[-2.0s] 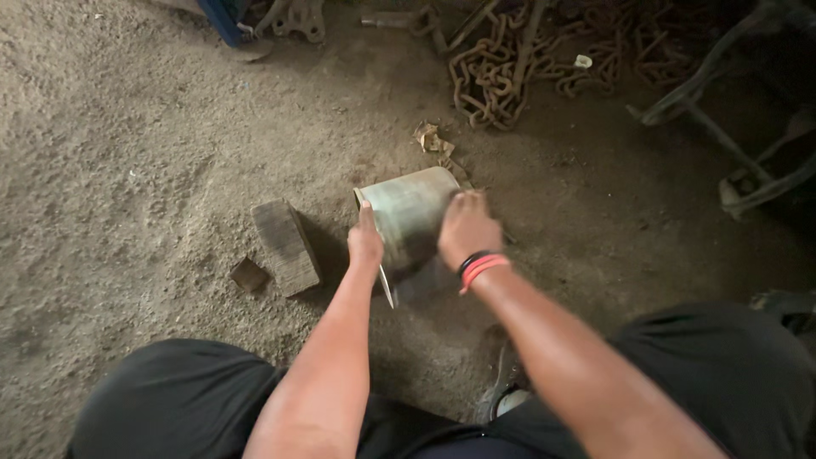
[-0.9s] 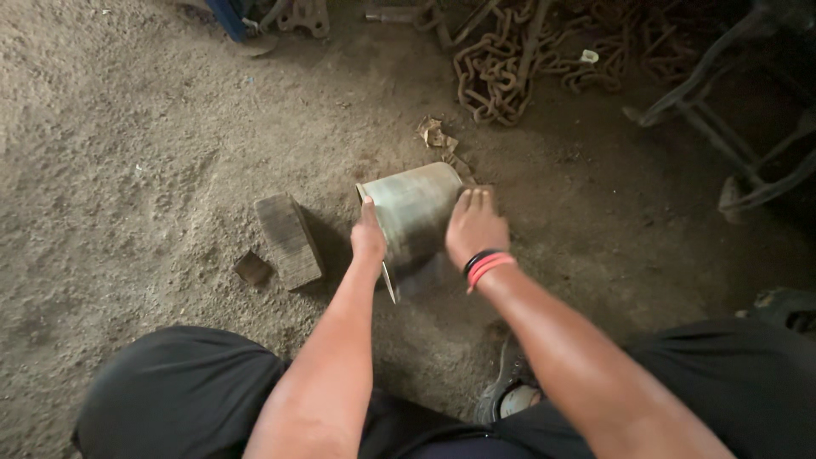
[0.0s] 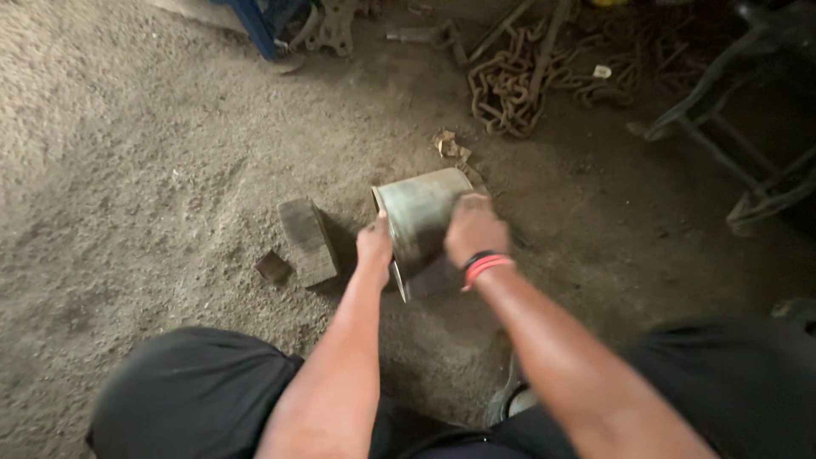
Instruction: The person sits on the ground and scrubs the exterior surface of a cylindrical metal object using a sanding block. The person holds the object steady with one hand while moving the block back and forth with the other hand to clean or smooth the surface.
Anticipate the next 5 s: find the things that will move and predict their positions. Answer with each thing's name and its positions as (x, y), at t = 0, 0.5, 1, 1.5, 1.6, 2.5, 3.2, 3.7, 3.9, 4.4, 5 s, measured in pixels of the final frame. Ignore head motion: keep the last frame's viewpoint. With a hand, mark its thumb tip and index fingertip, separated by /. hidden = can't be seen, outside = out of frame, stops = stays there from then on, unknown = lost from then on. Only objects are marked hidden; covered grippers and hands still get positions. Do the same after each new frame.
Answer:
cylindrical metal pot: (428, 229) (427, 224) (422, 220) (436, 215) (432, 219) (427, 216) (437, 218) (444, 216) (443, 214) (435, 218) (434, 230)
dark sanding block: (464, 201) (456, 208) (436, 194) (408, 212) (417, 199) (405, 195) (392, 199) (396, 209) (401, 216) (394, 198) (406, 193)
left hand: (383, 215)/(391, 229) (389, 202)/(390, 216) (386, 195)/(388, 207) (387, 186)/(389, 199) (389, 192)/(389, 207) (385, 182)/(388, 199) (379, 180)/(400, 200) (382, 181)/(400, 196) (382, 176)/(404, 192) (383, 180)/(396, 191) (396, 206)/(397, 223)
right hand: (462, 217)/(466, 204) (453, 225)/(455, 205) (428, 208)/(439, 191) (406, 234)/(408, 209) (415, 221)/(417, 196) (415, 204)/(409, 185) (400, 211)/(393, 189) (404, 228)/(392, 203) (407, 238)/(392, 213) (399, 207)/(391, 189) (392, 185)/(402, 185)

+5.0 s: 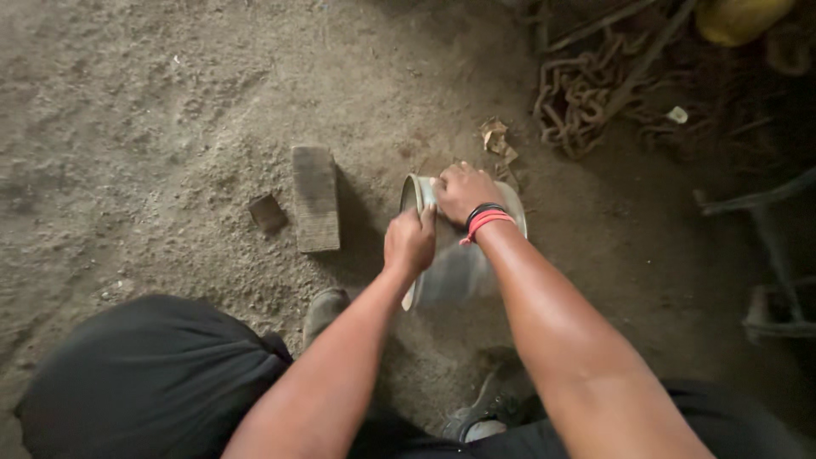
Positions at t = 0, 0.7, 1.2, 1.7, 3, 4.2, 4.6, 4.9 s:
cylindrical metal pot: (462, 242) (459, 223) (468, 216) (461, 239) (469, 214) (460, 232) (465, 220) (465, 237)
dark sanding block: (450, 198) (467, 198) (475, 237) hidden (486, 222) (478, 186) (483, 232) (485, 218)
left hand: (430, 204)/(422, 219) (431, 169)/(418, 186) (436, 159)/(429, 173) (448, 194)/(422, 203) (457, 160)/(431, 168) (447, 173)/(424, 180) (448, 157)/(430, 168) (443, 186)/(421, 196)
right hand: (436, 181)/(444, 182) (456, 202)/(471, 181) (454, 263)/(472, 231) (462, 183)/(472, 188) (466, 246)/(488, 212) (474, 181)/(483, 177) (477, 227)/(495, 200) (480, 178)/(489, 185)

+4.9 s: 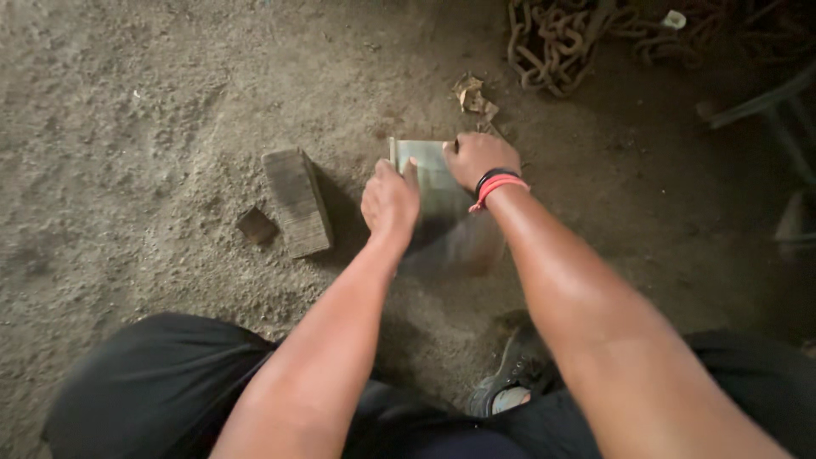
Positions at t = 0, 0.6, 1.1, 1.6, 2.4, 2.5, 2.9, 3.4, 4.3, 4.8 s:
cylindrical metal pot: (446, 209) (441, 195) (445, 188) (447, 205) (445, 195) (444, 187) (443, 195) (449, 178) (450, 178) (443, 187)
dark sanding block: (460, 186) (460, 156) (464, 200) (466, 148) (454, 148) (459, 175) (468, 154) (471, 198) (468, 194) (456, 174)
left hand: (410, 161)/(393, 176) (412, 150)/(393, 165) (411, 126)/(396, 142) (412, 155)/(394, 170) (412, 138)/(395, 153) (411, 126)/(395, 141) (413, 147)/(394, 159) (410, 118)/(399, 130) (413, 115)/(401, 130) (406, 131)/(393, 144)
right hand: (447, 145)/(460, 149) (449, 153)/(464, 146) (450, 222)/(465, 187) (457, 152)/(472, 154) (442, 148)/(461, 139) (447, 180)/(466, 150) (455, 159)/(473, 139) (456, 222)/(475, 186) (457, 210)/(476, 172) (452, 182)/(463, 151)

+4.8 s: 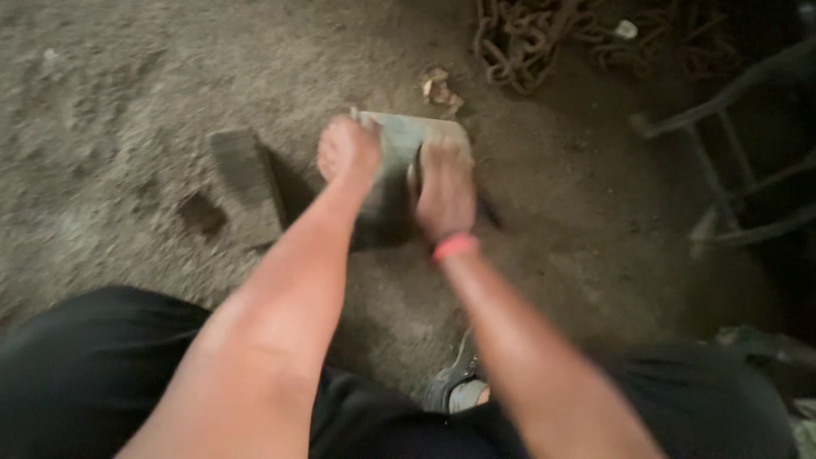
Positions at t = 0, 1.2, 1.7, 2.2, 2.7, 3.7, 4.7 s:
dark sanding block: (421, 168) (431, 145) (433, 195) (433, 143) (420, 161) (433, 140) (428, 199)
left hand: (370, 120)/(356, 134) (374, 131)/(355, 141) (373, 109)/(358, 120) (375, 130)/(355, 144) (375, 134)/(357, 146) (375, 140)/(356, 152) (374, 110)/(358, 119)
right hand: (416, 176)/(428, 145) (415, 150)/(437, 133) (418, 213)/(437, 179) (425, 147)/(433, 133) (397, 166)/(428, 136) (420, 141)/(430, 134) (414, 213)/(432, 177)

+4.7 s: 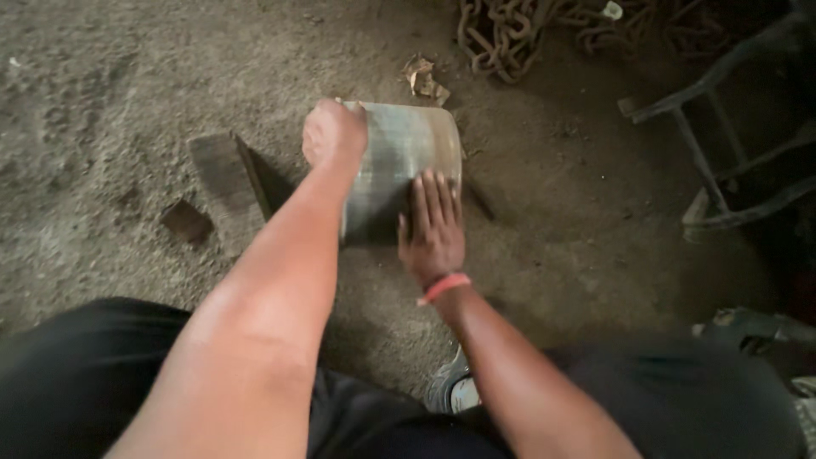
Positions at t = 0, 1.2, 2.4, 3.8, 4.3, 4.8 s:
cylindrical metal pot: (400, 173) (395, 194) (401, 169) (396, 172) (397, 193) (399, 171)
dark sanding block: (418, 195) (412, 132) (418, 169) hidden (408, 136) (409, 171)
left hand: (358, 104)/(342, 114) (361, 136)/(340, 151) (364, 101)/(346, 109) (357, 102)/(343, 113) (360, 138)/(341, 150) (362, 106)/(347, 116)
right hand: (404, 210)/(421, 172) (406, 131)/(414, 138) (410, 181)/(422, 149) (412, 186)/(422, 151) (398, 135)/(406, 135) (403, 186)/(415, 149)

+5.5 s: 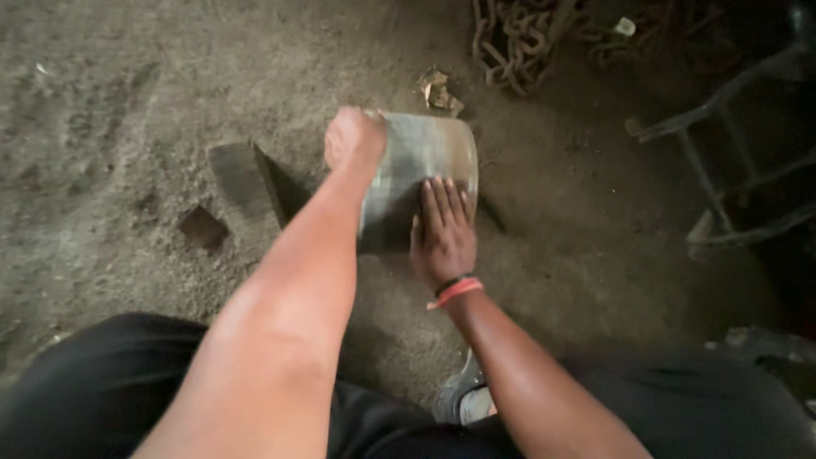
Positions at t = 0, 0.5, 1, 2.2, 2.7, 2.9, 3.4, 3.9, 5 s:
cylindrical metal pot: (417, 182) (415, 206) (411, 188) (407, 205) (407, 189) (411, 207) (416, 181) (411, 204) (414, 186)
dark sanding block: (426, 198) (428, 141) (433, 165) (415, 148) (421, 156) (415, 143) (429, 193) (429, 146) (416, 196)
left hand: (379, 109)/(366, 121) (381, 152)/(360, 162) (380, 126)/(363, 135) (381, 147)/(359, 157) (386, 134)/(362, 141) (381, 159)/(357, 167) (383, 114)/(364, 123) (383, 152)/(359, 162) (381, 120)/(364, 132)
right hand: (419, 220)/(430, 184) (421, 141)/(430, 145) (422, 173)/(436, 143) (406, 147)/(418, 149) (412, 158)/(426, 133) (404, 139)/(417, 148) (416, 213)/(434, 174) (424, 143)/(432, 149) (401, 211)/(417, 174)

